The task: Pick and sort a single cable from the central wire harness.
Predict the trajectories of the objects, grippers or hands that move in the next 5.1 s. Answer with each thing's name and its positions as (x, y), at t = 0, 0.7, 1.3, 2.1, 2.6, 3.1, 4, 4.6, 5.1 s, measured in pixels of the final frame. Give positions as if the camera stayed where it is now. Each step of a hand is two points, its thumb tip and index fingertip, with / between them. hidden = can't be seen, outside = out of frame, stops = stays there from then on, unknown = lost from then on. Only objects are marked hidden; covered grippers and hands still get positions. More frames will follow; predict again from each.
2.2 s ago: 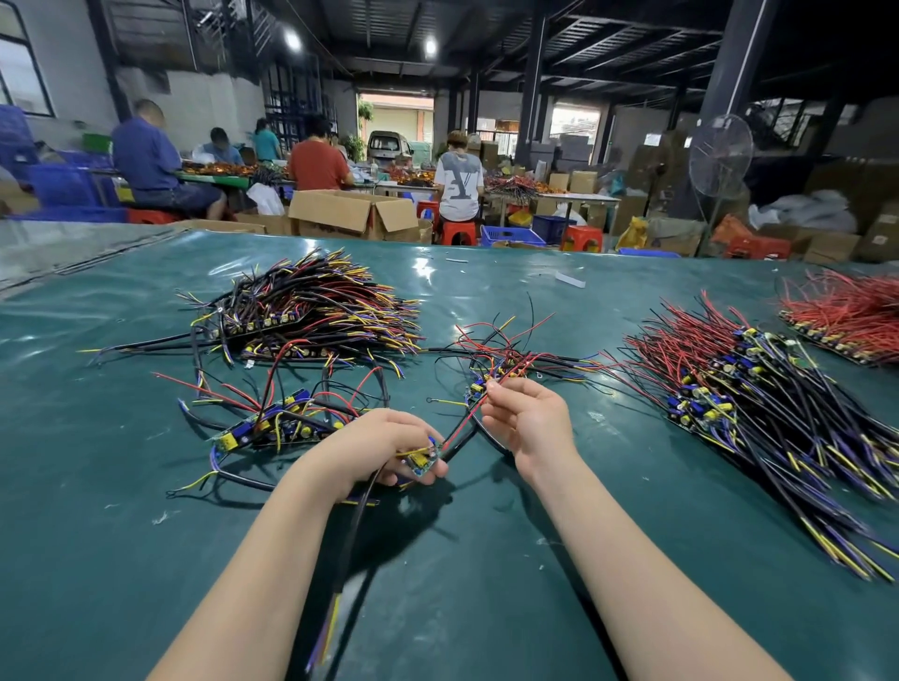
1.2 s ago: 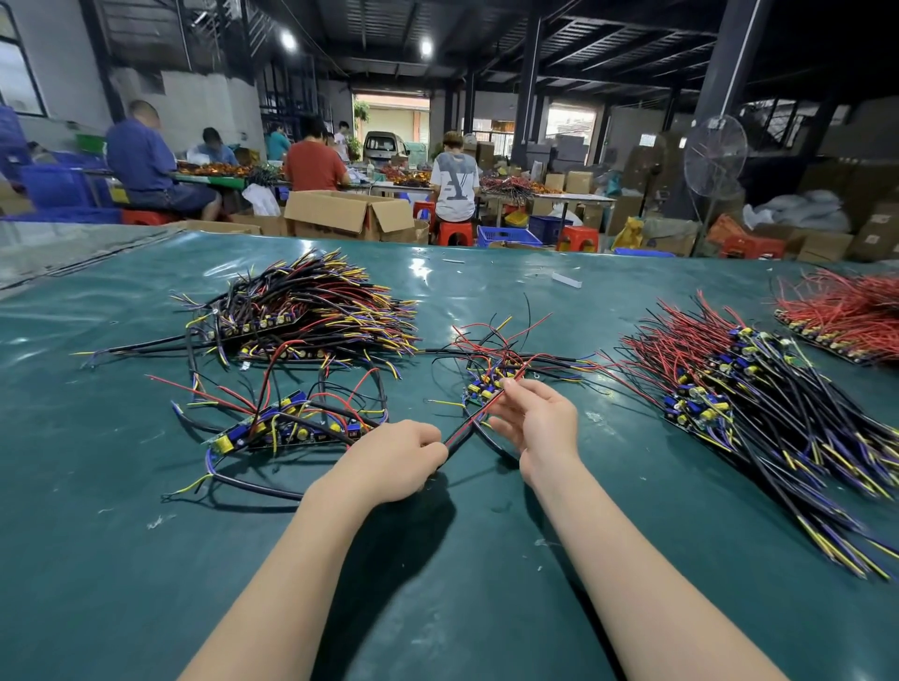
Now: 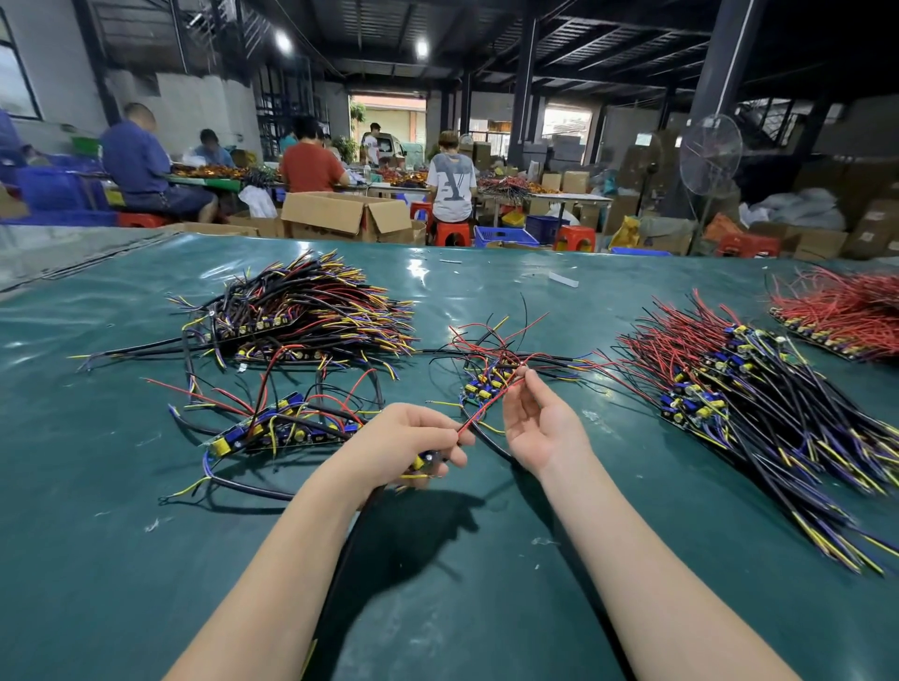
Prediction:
black cable with blue-yellow module and red lead: (426, 461) (423, 448) (423, 456) (432, 472) (427, 469) (419, 469) (413, 468) (407, 417) (405, 394)
left hand: (456, 438)/(472, 443) (451, 426)/(469, 430) (443, 447)/(469, 441) (472, 448)/(496, 452) (466, 446)/(492, 448) (458, 447)/(463, 464) (457, 438)/(468, 454) (415, 385)/(422, 383) (410, 404)/(415, 369)
right hand: (517, 369)/(516, 372) (452, 394)/(455, 390) (456, 406)/(462, 393) (494, 384)/(496, 383) (517, 389)/(518, 393) (517, 389)/(516, 392) (512, 381)/(510, 387) (447, 391)/(446, 406) (418, 413)/(423, 413)

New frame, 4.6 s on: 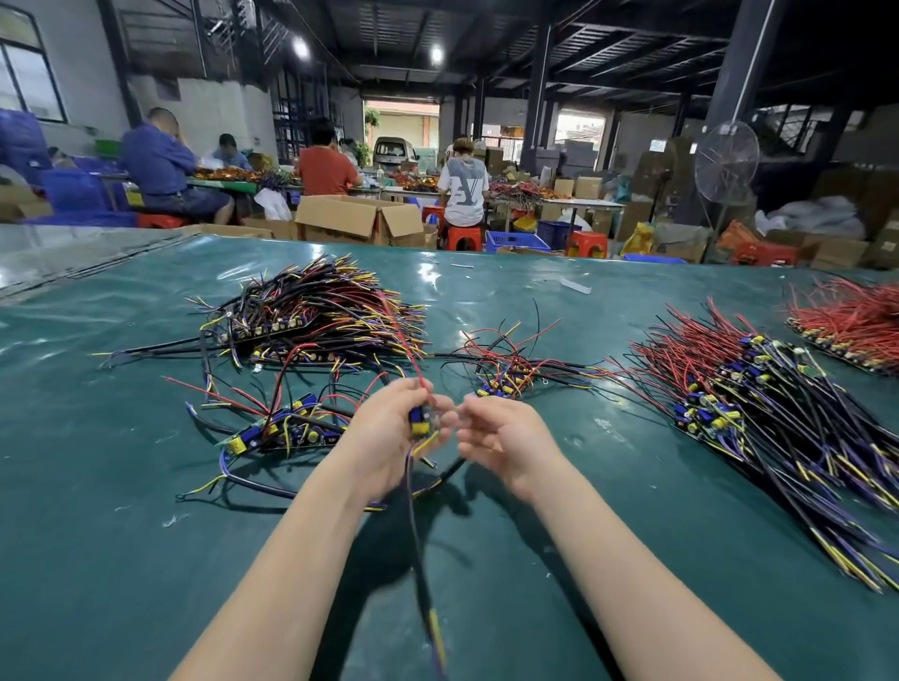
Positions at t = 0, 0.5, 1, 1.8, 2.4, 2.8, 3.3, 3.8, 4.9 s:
black cable with blue-yellow module and red lead: (420, 421) (419, 398) (416, 388) (409, 376) (421, 382) (443, 377) (424, 391) (416, 385) (417, 387)
left hand: (429, 389)/(437, 387) (423, 409)/(429, 373) (424, 387)/(408, 358) (417, 378)/(400, 351) (428, 396)/(431, 391) (440, 410)/(438, 407) (437, 400)/(436, 397) (429, 389)/(425, 393) (442, 381)/(425, 372)
right hand: (460, 396)/(459, 411) (432, 417)/(437, 418) (435, 402)/(448, 405) (434, 423)/(432, 428) (434, 425)/(435, 427) (444, 416)/(446, 416) (435, 428)/(439, 426) (430, 420)/(436, 420) (446, 403)/(447, 413)

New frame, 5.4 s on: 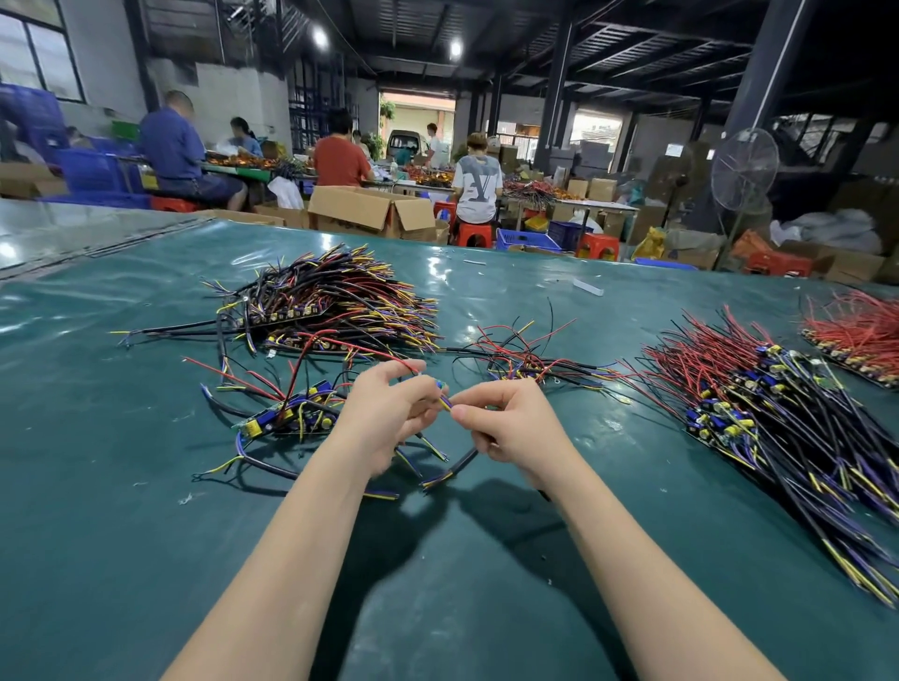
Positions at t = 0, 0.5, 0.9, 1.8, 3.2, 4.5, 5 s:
black cable with blue-yellow module and red lead: (433, 389) (423, 385) (420, 377) (429, 377) (398, 357) (336, 352) (309, 361)
left hand: (434, 388)/(429, 364) (437, 396)/(423, 367) (431, 385)/(422, 366) (439, 387)/(442, 389) (408, 361)/(412, 361) (346, 355)/(335, 347) (322, 362)/(304, 356)
right hand: (450, 413)/(441, 408) (446, 424)/(440, 416) (437, 428)/(430, 419) (432, 425)/(431, 421) (413, 436)/(402, 423) (412, 451)/(400, 457) (429, 458)/(420, 474)

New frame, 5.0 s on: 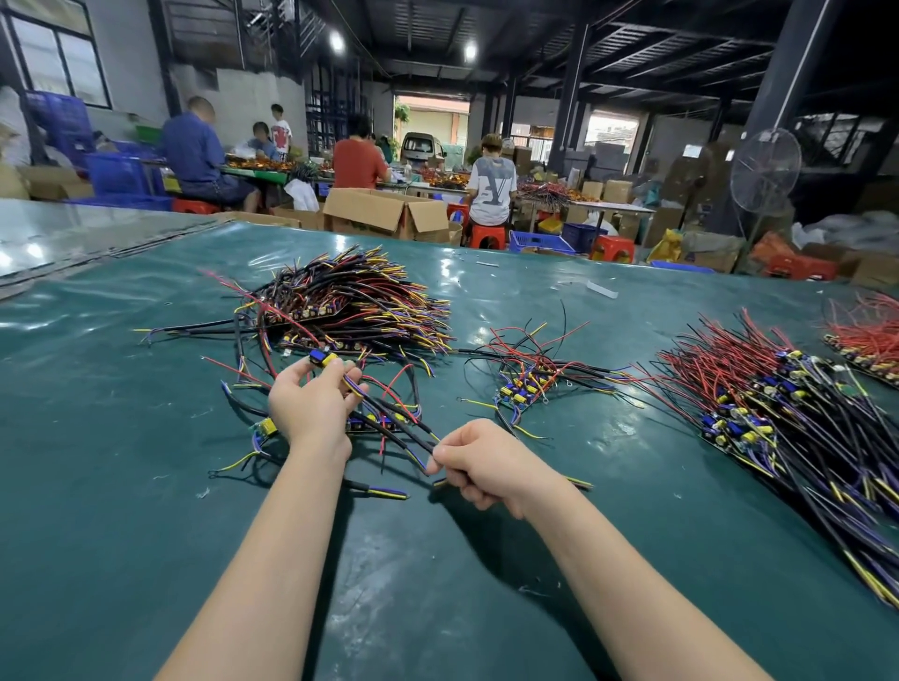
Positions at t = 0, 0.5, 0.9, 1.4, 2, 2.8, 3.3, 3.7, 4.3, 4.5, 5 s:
black cable with blue-yellow module and red lead: (323, 359) (290, 362) (340, 356) (304, 359) (308, 367) (308, 369) (287, 370) (285, 366) (493, 414) (506, 410) (506, 406)
left hand: (335, 361)/(318, 354) (310, 363)/(290, 356) (349, 359)/(352, 361) (321, 360)/(302, 355) (325, 367)/(291, 367) (328, 369)/(303, 363) (309, 366)/(289, 364) (307, 362)/(304, 361) (490, 414)/(492, 397) (487, 419)/(494, 423) (490, 416)/(492, 429)
right hand: (440, 457)/(431, 473) (423, 451)/(420, 468) (390, 532)/(409, 553) (430, 437)/(431, 457) (451, 424)/(450, 431) (459, 411)/(457, 413) (454, 417)/(446, 424) (436, 466)/(448, 487) (478, 387)/(480, 397) (496, 382)/(494, 391) (500, 377)/(497, 388)

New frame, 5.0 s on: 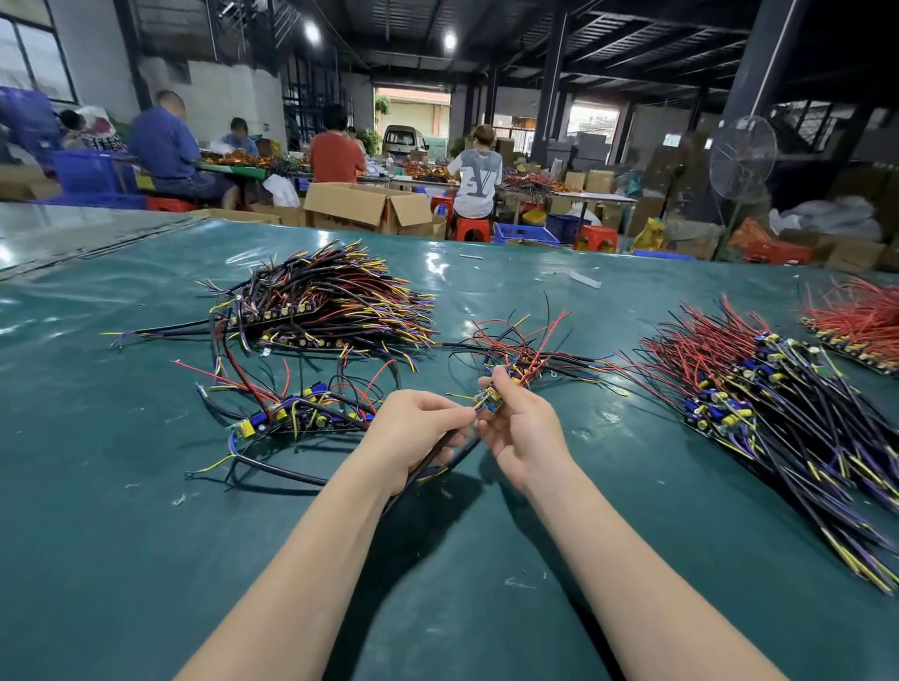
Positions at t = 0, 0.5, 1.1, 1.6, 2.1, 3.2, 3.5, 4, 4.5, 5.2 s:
black cable with blue-yellow module and red lead: (490, 399) (494, 387) (490, 391) (482, 400) (478, 400) (481, 399) (478, 399) (476, 401) (503, 393) (521, 383)
left hand: (474, 409)/(476, 422) (456, 417)/(471, 426) (469, 429)/(479, 435) (468, 401)/(477, 419) (466, 405)/(471, 412) (476, 418)/(491, 424) (478, 410)/(485, 415) (472, 407)/(486, 413) (494, 411)/(507, 425) (490, 418)/(501, 443)
right hand: (483, 369)/(481, 381) (467, 395)/(480, 377) (468, 396)/(476, 387) (474, 382)/(485, 384) (469, 377)/(478, 382) (472, 389)/(478, 404) (473, 384)/(473, 392) (469, 392)/(469, 399) (501, 379)/(494, 392) (516, 368)/(512, 381)

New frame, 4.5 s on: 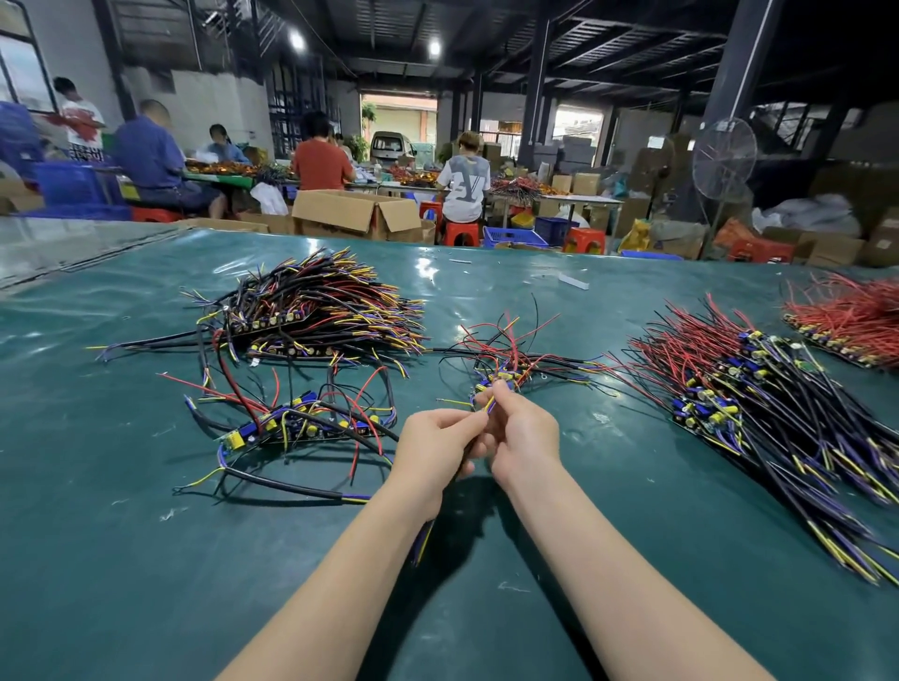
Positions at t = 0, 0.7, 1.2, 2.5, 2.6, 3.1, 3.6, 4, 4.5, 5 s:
black cable with blue-yellow module and red lead: (493, 397) (511, 387) (545, 387) (419, 401) (415, 404) (402, 409) (396, 408) (393, 433) (412, 442) (411, 438)
left hand: (485, 415)/(498, 429) (481, 423)/(492, 447) (511, 467)/(515, 478) (414, 379)/(417, 386) (415, 381)/(415, 389) (403, 385)/(409, 377) (387, 384)/(386, 388) (329, 371)/(330, 376) (293, 368)/(299, 371) (286, 372)/(283, 374)
right hand: (491, 383)/(485, 396) (506, 371)/(502, 385) (539, 380)/(534, 393) (424, 406)/(431, 427) (418, 410)/(428, 432) (406, 419)/(415, 440) (405, 419)/(418, 447) (404, 446)/(424, 467) (431, 450)/(450, 470) (428, 443)/(449, 467)

